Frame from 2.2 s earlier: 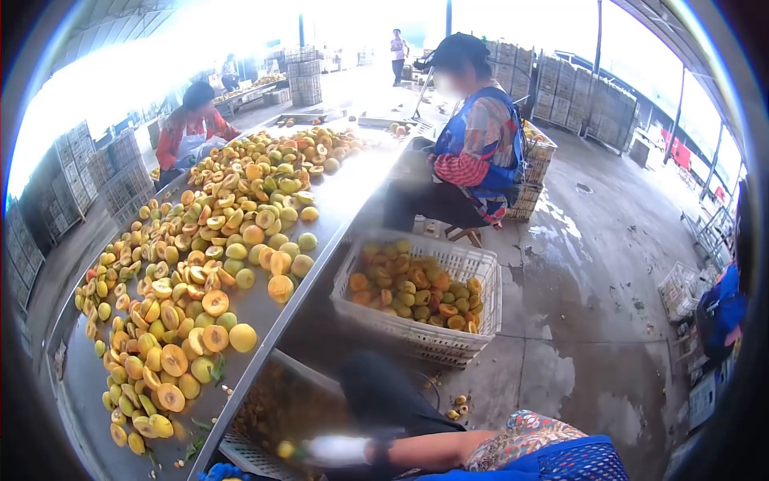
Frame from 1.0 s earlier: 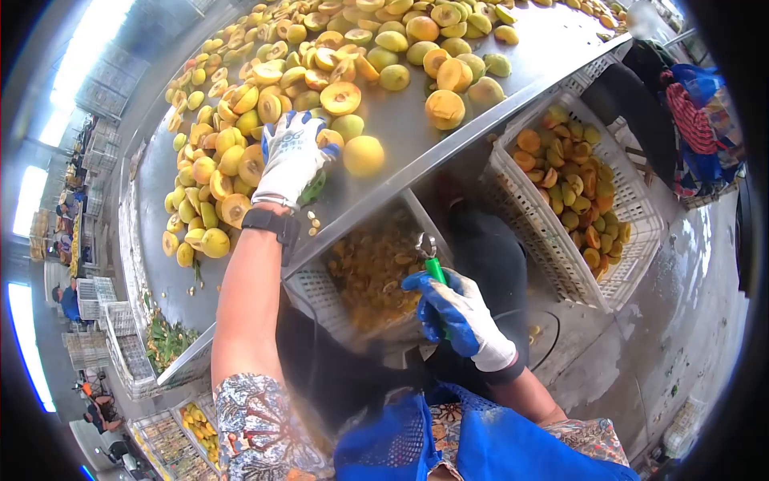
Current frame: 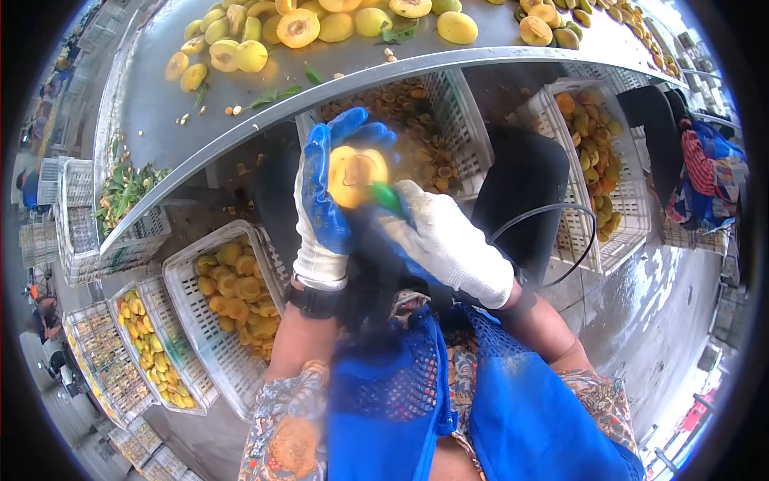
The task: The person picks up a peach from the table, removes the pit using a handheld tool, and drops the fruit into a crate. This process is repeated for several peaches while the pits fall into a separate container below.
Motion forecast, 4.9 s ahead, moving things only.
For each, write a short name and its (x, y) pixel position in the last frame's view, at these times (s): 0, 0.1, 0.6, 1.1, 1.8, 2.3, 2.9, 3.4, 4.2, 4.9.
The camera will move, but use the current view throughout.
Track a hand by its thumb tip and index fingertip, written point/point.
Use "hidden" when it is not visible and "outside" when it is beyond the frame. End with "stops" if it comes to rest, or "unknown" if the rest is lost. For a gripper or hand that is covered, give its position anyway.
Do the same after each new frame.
green-handled pitting tool: (380, 195) (379, 200) (381, 213) (390, 221) (388, 218) (387, 215) (419, 192) (436, 176) (447, 166) (404, 188)
yellow peach half: (356, 176) (354, 181) (368, 193) (378, 206) (380, 203) (388, 196) (216, 226) hidden hidden hidden
yellow peach half: (373, 22) (373, 22) (373, 22) (373, 22) (373, 22) (373, 22) (373, 22) (375, 20) (311, 54) (377, 167)
left hand: (314, 134)/(360, 116) (317, 140)/(360, 121) (348, 146)/(377, 153) (392, 155)/(409, 183) (400, 158)/(408, 190) (392, 141)/(414, 161) (199, 185)/(208, 183) (378, 22)/outside (284, 50)/(313, 33) (350, 133)/(383, 129)
right hand: (380, 218)/(398, 208) (376, 223)/(395, 213) (372, 236)/(384, 234) (391, 232)/(387, 262) (397, 223)/(391, 248) (403, 219)/(393, 242) (414, 204)/(421, 214) (431, 187)/(430, 200) (443, 173)/(436, 182) (400, 210)/(414, 202)

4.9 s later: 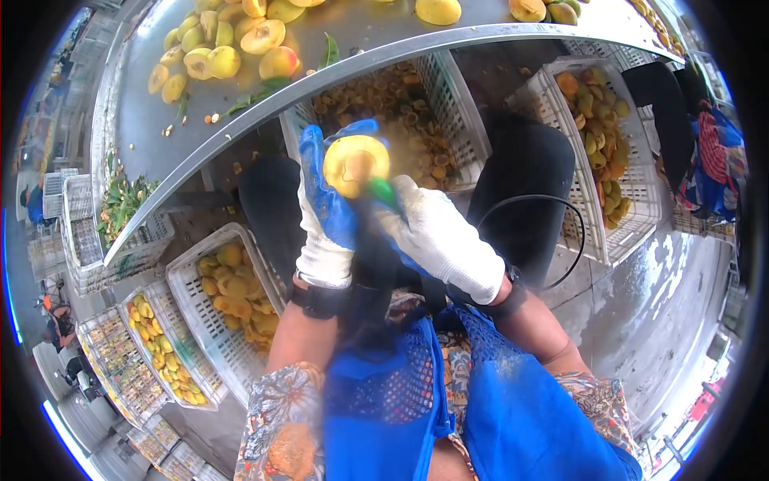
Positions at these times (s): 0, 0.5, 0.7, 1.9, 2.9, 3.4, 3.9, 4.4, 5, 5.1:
green-handled pitting tool: (380, 190) (383, 219) (383, 227) (377, 216) (407, 166) (395, 187) (417, 167) (397, 142) (405, 143) (384, 190)
yellow peach half: (356, 166) (370, 188) (370, 197) (374, 193) (335, 154) hidden hidden hidden hidden hidden
red-blushed peach half: (279, 64) (279, 64) (279, 64) (279, 64) (279, 64) (279, 64) (258, 51) (340, 142) (339, 170) (345, 170)
left hand: (314, 137)/(356, 126) (350, 143)/(385, 162) (356, 148)/(391, 172) (354, 142)/(389, 174) (314, 134)/(318, 111) (201, 141)/(184, 129) (259, 45)/(252, 37) (289, 139)/(319, 118) (303, 146)/(349, 131) (302, 146)/(351, 130)
right hand: (375, 214)/(392, 203) (374, 239)/(386, 240) (378, 241)/(377, 261) (381, 228)/(380, 257) (397, 180)/(405, 192) (388, 200)/(407, 205) (406, 179)/(415, 182) (381, 162)/(386, 172) (387, 171)/(406, 160) (377, 206)/(397, 194)

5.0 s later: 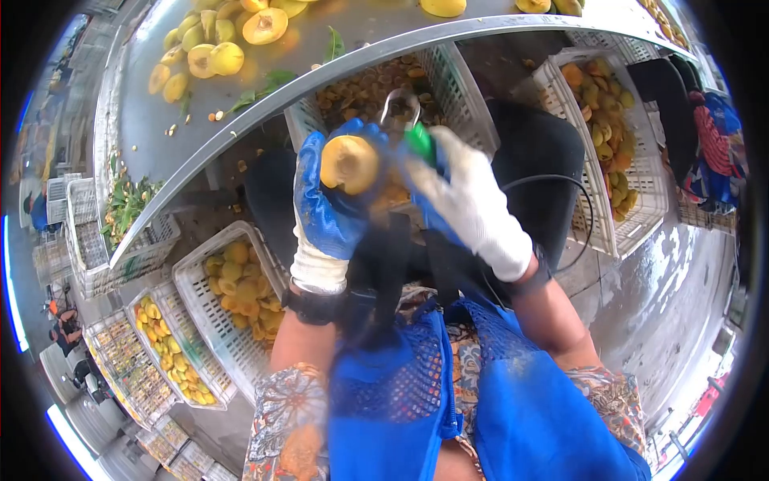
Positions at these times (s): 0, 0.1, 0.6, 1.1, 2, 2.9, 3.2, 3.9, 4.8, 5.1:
green-handled pitting tool: (416, 136) (396, 184) (381, 211) (380, 213) (413, 187) (422, 171) (424, 171) (411, 178) (365, 172) (371, 189)
red-blushed peach half: (348, 165) (354, 165) (366, 188) (365, 194) (365, 165) hidden hidden hidden hidden hidden
yellow peach half: (226, 59) (226, 59) (226, 59) (226, 59) (226, 59) (226, 59) (226, 59) (218, 54) (336, 151) (349, 164)
left hand: (311, 141)/(358, 124) (310, 140)/(360, 123) (332, 149)/(376, 150) (336, 147)/(381, 159) (331, 135)/(362, 127) (291, 52)/(303, 36) (327, 56)/(339, 48) (232, 79)/(236, 41) (275, 128)/(339, 105) (295, 133)/(354, 119)
right hand: (399, 164)/(417, 153) (389, 200)/(408, 188) (375, 234)/(390, 221) (378, 227)/(378, 260) (426, 193)/(419, 219) (415, 187)/(428, 189) (416, 184)/(425, 186) (403, 194)/(417, 175) (363, 205)/(378, 174) (366, 222)/(382, 195)

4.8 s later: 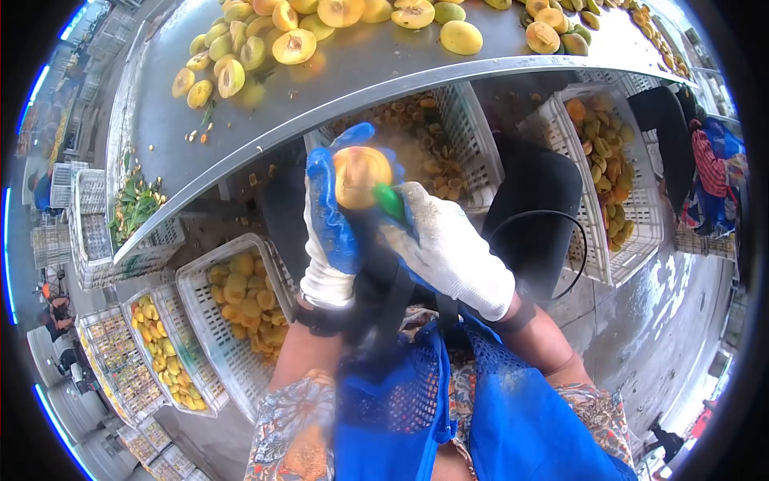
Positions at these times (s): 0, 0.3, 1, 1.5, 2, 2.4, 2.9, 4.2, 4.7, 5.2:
green-handled pitting tool: (386, 198) (388, 215) (391, 235) (391, 238) (391, 237) (387, 227) (416, 227) (433, 195) (449, 206) (465, 181)
yellow peach half: (361, 177) (371, 190) (377, 214) (382, 212) (395, 212) (390, 198) (402, 211) hidden hidden hidden
yellow peach half: (294, 47) (294, 47) (294, 47) (294, 47) (294, 47) (294, 47) (294, 47) (300, 47) (288, 59) (340, 171)
left hand: (309, 151)/(366, 135) (326, 157)/(377, 149) (356, 163)/(394, 181) (371, 163)/(398, 191) (402, 159)/(419, 195) (371, 149)/(399, 170) (425, 173)/(425, 194) (314, 42)/(283, 39) (285, 53)/(278, 47) (283, 141)/(341, 115)
right hand: (382, 228)/(397, 201) (382, 245)/(397, 221) (389, 256)/(383, 277) (396, 248)/(390, 275) (402, 241)/(390, 265) (400, 233)/(396, 253) (413, 243)/(409, 266) (429, 213)/(429, 209) (446, 223)/(453, 205) (454, 199)/(464, 194)

